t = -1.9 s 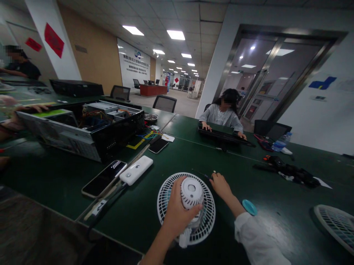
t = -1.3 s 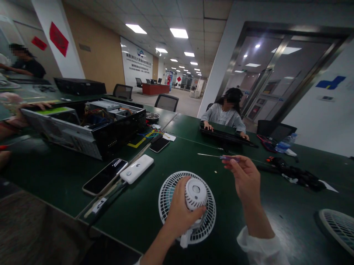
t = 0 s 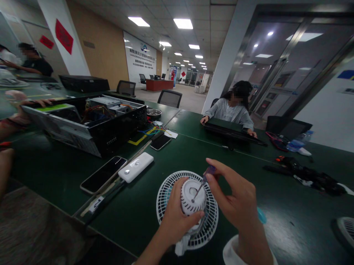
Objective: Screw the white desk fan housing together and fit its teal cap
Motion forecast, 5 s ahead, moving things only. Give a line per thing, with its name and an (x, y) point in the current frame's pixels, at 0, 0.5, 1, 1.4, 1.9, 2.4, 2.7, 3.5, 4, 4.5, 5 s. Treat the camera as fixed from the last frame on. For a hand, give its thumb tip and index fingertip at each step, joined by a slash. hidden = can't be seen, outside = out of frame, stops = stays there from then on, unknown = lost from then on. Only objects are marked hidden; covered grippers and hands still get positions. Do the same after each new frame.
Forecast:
small purple-handled screwdriver: (204, 182) (201, 183) (202, 185) (203, 186) (202, 186) (202, 188) (203, 190) (202, 193) (205, 196) (205, 192) (205, 192)
right hand: (209, 176)/(203, 161) (210, 181)/(199, 166) (211, 181)/(202, 169) (213, 181)/(204, 170) (211, 182)/(202, 172) (207, 184)/(199, 172) (211, 187)/(199, 174) (207, 192)/(194, 176) (208, 185)/(200, 175) (209, 181)/(199, 167) (208, 187)/(195, 167)

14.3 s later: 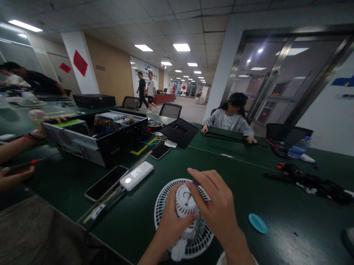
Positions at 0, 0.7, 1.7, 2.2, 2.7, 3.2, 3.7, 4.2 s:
right hand: (192, 183)/(187, 171) (194, 181)/(191, 170) (196, 183)/(190, 170) (195, 184)/(188, 165) (196, 183)/(189, 163) (194, 182)/(190, 169) (197, 180)/(193, 170) (194, 180)/(191, 168)

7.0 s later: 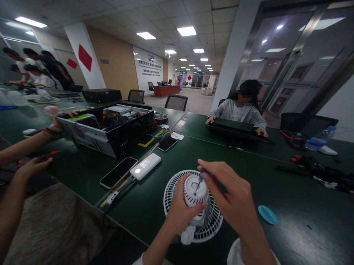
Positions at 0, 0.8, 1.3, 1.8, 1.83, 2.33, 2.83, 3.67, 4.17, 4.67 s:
small purple-handled screwdriver: (200, 180) (211, 178) (210, 177) (205, 177) (204, 177) (215, 176) hidden (222, 177) (229, 179) (229, 179)
round teal fan cap: (268, 215) (268, 215) (268, 215) (268, 215) (268, 215) (268, 215) (268, 215) (268, 215) (268, 215) (273, 233)
right hand: (205, 174)/(196, 163) (203, 172)/(197, 162) (204, 173)/(197, 156) (206, 176)/(194, 160) (205, 176)/(194, 162) (203, 173)/(200, 162) (209, 168)/(208, 153) (218, 175)/(220, 172) (257, 199)/(260, 198) (273, 222)/(270, 226)

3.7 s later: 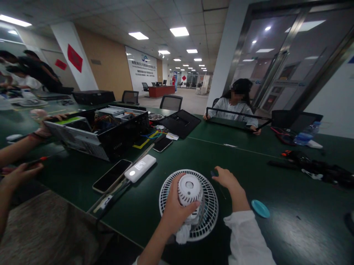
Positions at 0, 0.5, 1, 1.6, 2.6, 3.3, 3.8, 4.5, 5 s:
round teal fan cap: (261, 208) (261, 208) (260, 228) (185, 188) (193, 182) (188, 183) (187, 182) (190, 185) (191, 184)
right hand: (212, 173)/(214, 170) (251, 194)/(253, 193) (265, 215)/(262, 219) (188, 185)/(184, 184) (192, 186)/(185, 185) (189, 189)/(182, 187) (191, 185)/(184, 182) (193, 189)/(186, 188) (192, 187)/(187, 187)

